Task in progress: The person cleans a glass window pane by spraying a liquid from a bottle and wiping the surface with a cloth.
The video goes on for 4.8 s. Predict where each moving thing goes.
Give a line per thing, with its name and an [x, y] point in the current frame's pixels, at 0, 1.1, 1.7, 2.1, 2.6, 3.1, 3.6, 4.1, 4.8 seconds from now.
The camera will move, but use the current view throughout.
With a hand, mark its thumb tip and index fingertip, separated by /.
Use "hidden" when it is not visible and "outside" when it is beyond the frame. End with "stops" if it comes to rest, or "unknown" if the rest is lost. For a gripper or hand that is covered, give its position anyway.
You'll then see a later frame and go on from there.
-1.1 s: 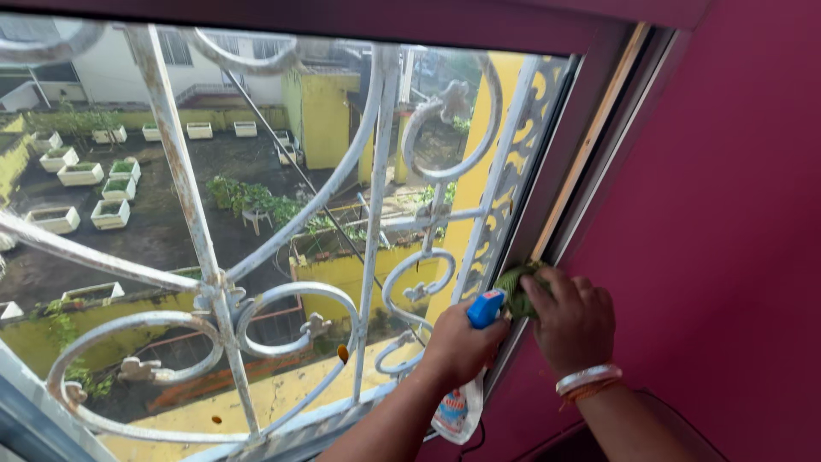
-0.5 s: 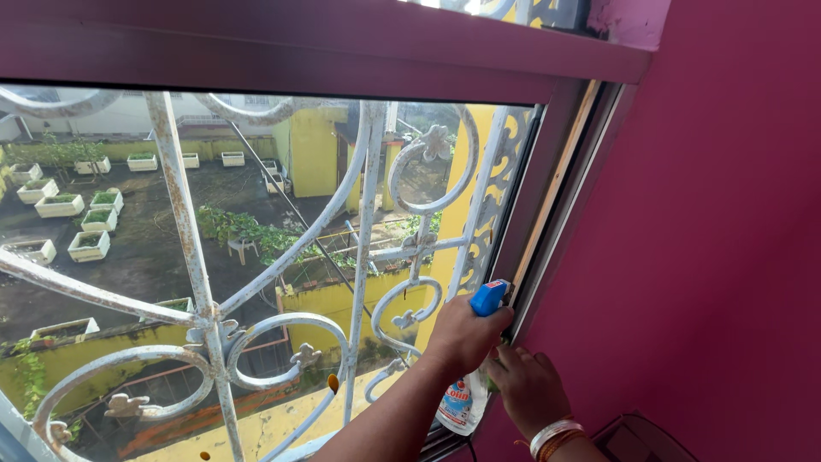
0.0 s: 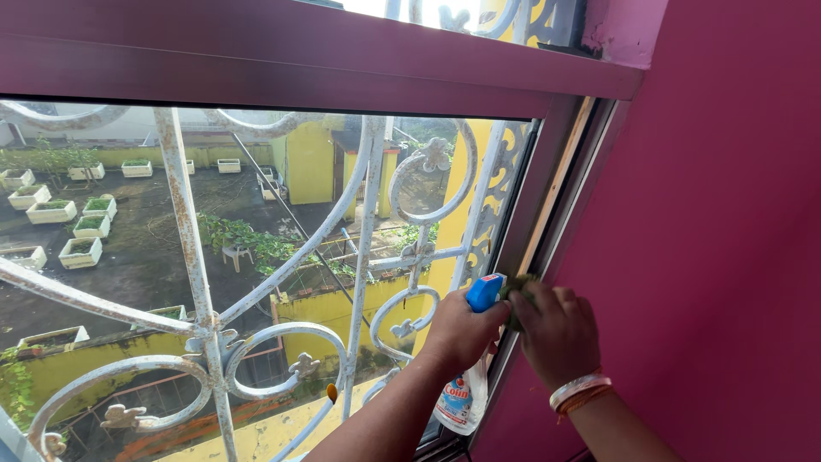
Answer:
clear spray bottle with blue nozzle: [466, 370] [466, 349] [481, 335] [489, 312] [498, 294] [495, 285] [493, 282] [495, 272] [482, 272]
green cloth: [518, 291] [521, 259] [535, 242] [522, 298] [555, 208] [524, 289] [552, 181] [530, 275] [544, 178]
left hand: [507, 307]/[498, 319] [506, 285]/[498, 299] [527, 270]/[514, 291] [528, 243]/[520, 264] [544, 220]/[536, 240] [534, 212]/[527, 238] [536, 207]/[527, 228] [536, 200]/[527, 227] [529, 197]/[521, 219]
right hand: [523, 316]/[515, 294] [537, 277]/[530, 250] [551, 265]/[544, 235] [535, 316]/[524, 283] [567, 225]/[559, 190] [534, 308]/[520, 280] [568, 199]/[564, 164] [531, 295]/[523, 263] [558, 200]/[554, 163]

